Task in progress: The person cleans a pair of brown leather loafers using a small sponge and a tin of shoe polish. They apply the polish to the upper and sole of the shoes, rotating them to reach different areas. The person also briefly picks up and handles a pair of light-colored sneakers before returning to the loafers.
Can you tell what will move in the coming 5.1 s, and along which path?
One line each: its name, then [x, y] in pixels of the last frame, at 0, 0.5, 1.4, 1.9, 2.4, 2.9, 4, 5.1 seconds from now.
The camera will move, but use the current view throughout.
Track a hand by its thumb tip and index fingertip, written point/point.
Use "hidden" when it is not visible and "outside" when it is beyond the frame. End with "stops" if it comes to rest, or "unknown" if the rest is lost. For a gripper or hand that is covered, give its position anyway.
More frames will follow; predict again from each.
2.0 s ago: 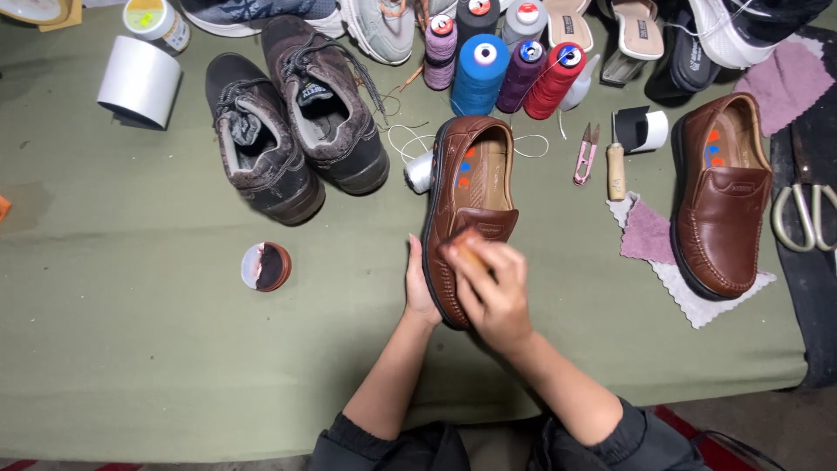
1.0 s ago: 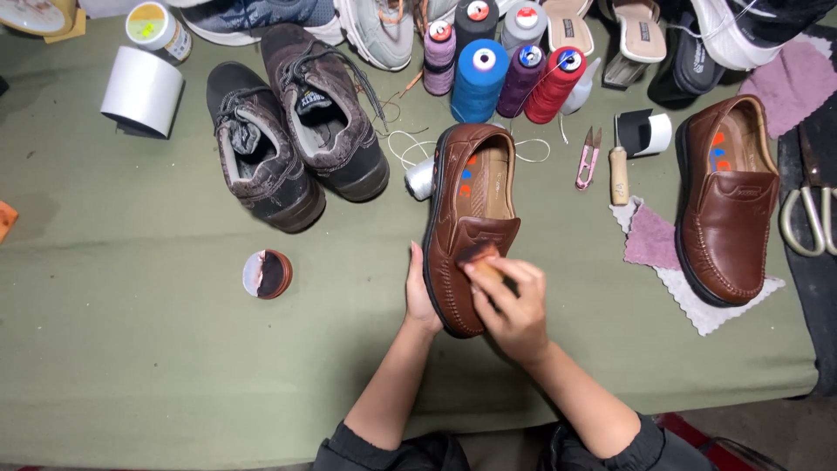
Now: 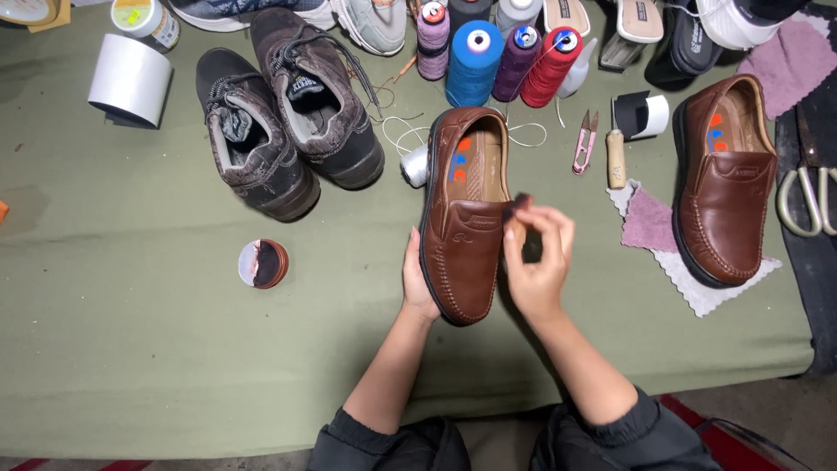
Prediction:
small polish-stained orange sponge: [518, 220] [493, 237] [457, 273] [494, 213] [439, 304] [537, 214] [431, 298] [485, 300]
right hand: [509, 231]/[514, 218] [488, 254]/[513, 230] [456, 286]/[444, 280] [480, 221]/[485, 203] [445, 318]/[442, 318] [534, 232]/[540, 223] [440, 314]/[433, 309] [497, 312]/[492, 316]

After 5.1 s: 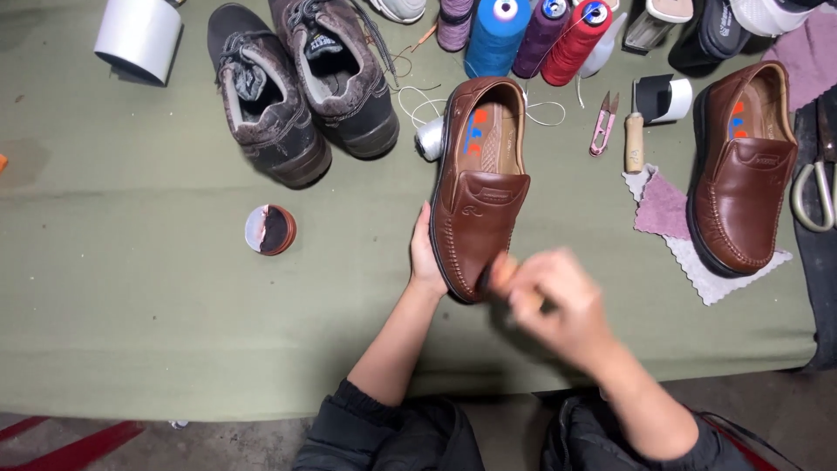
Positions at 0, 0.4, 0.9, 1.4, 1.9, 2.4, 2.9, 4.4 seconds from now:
brown leather loafer: [480, 188] [479, 187] [471, 190] [474, 190] [476, 266] [465, 274] [490, 271] [517, 271]
small polish-stained orange sponge: [502, 276] [464, 267] [602, 274] [588, 268] [552, 259] [525, 246] [580, 283] [643, 211]
left hand: [430, 199]/[468, 192] [429, 197]/[465, 189] [417, 199]/[463, 188] [430, 206]/[461, 192] [468, 295]/[441, 245] [478, 314]/[428, 252] [463, 335]/[434, 291] [470, 339]/[455, 280]
right hand: [513, 288]/[509, 292] [471, 280]/[474, 279] [620, 277]/[619, 267] [609, 272]/[607, 257] [577, 286]/[588, 246] [513, 263]/[523, 240] [582, 306]/[592, 283] [651, 226]/[655, 205]

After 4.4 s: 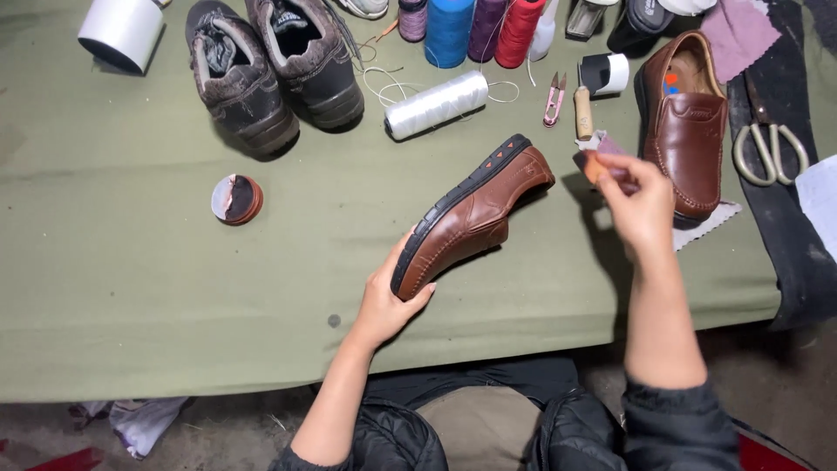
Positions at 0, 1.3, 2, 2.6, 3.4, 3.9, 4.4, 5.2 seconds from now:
brown leather loafer: [473, 216] [466, 224] [472, 216] [464, 224] [467, 223] [501, 244] outside outside
small polish-stained orange sponge: [592, 166] [567, 213] [573, 215] [512, 183] [571, 184] stops
left hand: [433, 288]/[415, 228] [442, 305]/[411, 234] [443, 284]/[416, 240] [442, 290]/[420, 245] [439, 291]/[417, 241] [458, 302]/[471, 275] [226, 66]/outside [453, 260]/[451, 221]
right hand: [601, 178]/[601, 157] [572, 228]/[581, 207] [580, 229]/[589, 209] [506, 204]/[504, 184] [560, 192]/[575, 172] [560, 188]/[578, 169] [567, 191]/[577, 173] [569, 187]/[584, 169]

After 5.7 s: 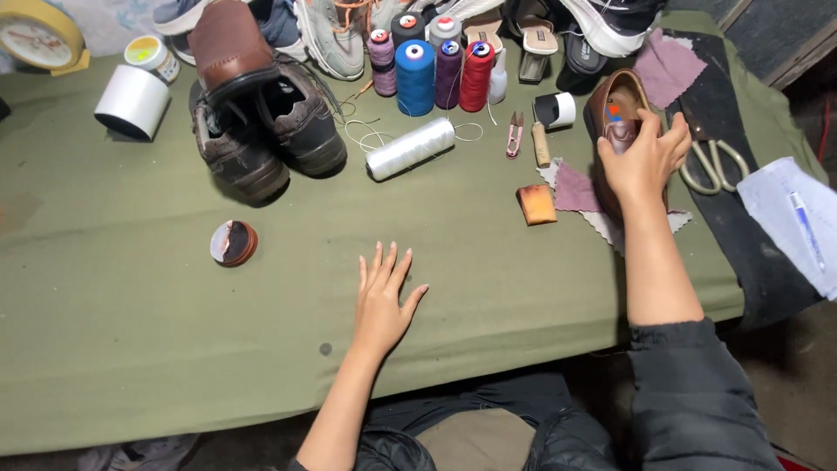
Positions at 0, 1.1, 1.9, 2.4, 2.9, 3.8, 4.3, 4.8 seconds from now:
brown leather loafer: [623, 135] [512, 180] [419, 266] [427, 252] [427, 212] [365, 204] stops
light grey and orange sneaker: [335, 37] [335, 37] [335, 37] [335, 37] [335, 37] [335, 37] outside outside
left hand: [424, 286]/[411, 251] [349, 279]/[324, 247] [394, 324]/[331, 265] [410, 298]/[360, 270] [425, 273]/[374, 240] [368, 265]/[349, 245] [361, 259]/[339, 240] [361, 264]/[337, 245]
right hand: [603, 140]/[636, 115] [507, 233]/[510, 210] [542, 241]/[549, 218] [523, 227]/[529, 207] [523, 229]/[532, 208] [424, 91]/[431, 49] [318, 3]/outside [337, 17]/[338, 10]

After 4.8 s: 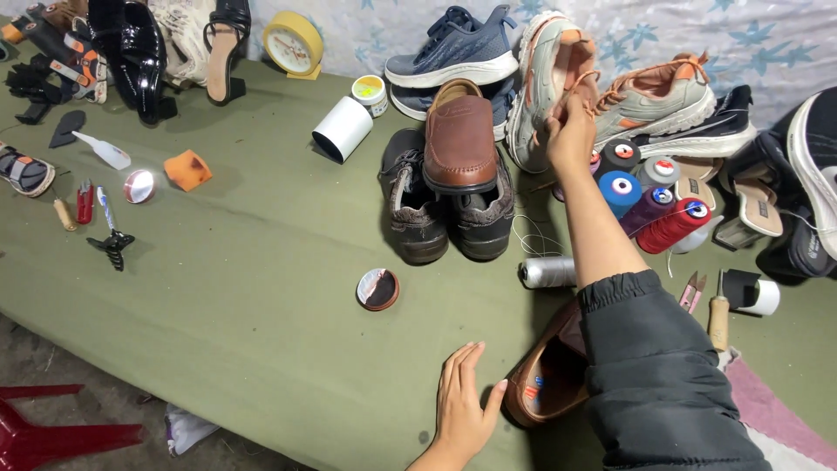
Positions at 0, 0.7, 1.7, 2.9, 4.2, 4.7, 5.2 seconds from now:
light grey and orange sneaker: [552, 86] [550, 89] [535, 426] outside outside outside outside
left hand: [501, 379]/[482, 346] [502, 381]/[484, 348] [494, 381]/[466, 315] outside/[498, 368] outside [489, 460]/outside outside
right hand: [555, 120]/[562, 117] [535, 104]/[544, 116] [568, 383]/[566, 347] outside outside/[602, 450] outside/[583, 417] outside/[552, 444]

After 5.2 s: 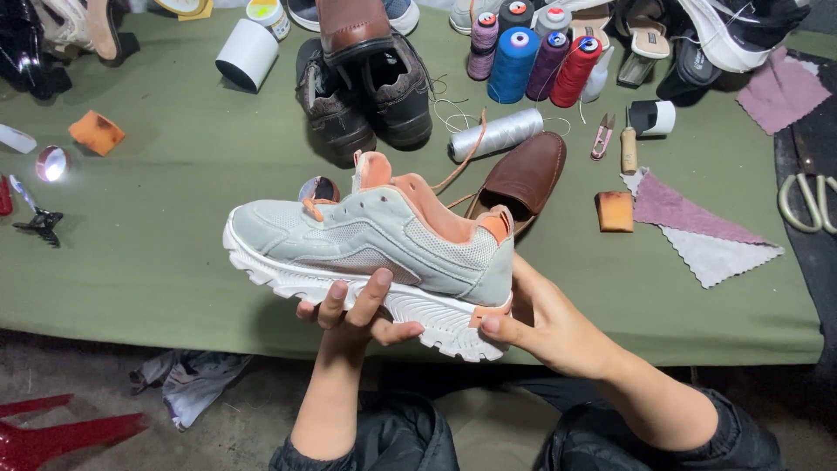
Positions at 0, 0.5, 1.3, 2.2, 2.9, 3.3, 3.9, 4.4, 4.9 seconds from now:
light grey and orange sneaker: [375, 256] [390, 254] [483, 193] [505, 169] [525, 171] [514, 218] [561, 217] outside outside
left hand: [412, 304]/[431, 337] [442, 319]/[428, 315] [420, 224]/[342, 170] [414, 171]/[391, 129] [424, 183]/[418, 136] [397, 202]/[398, 148] [450, 215]/[478, 198] outside outside
right hand: [481, 319]/[462, 250] [494, 314]/[474, 266] [551, 250]/[522, 256] [593, 227]/[575, 193] [658, 178]/[659, 120] [625, 242]/[604, 198] [657, 240]/[678, 170] [594, 285]/[609, 257] [581, 289]/[598, 266]

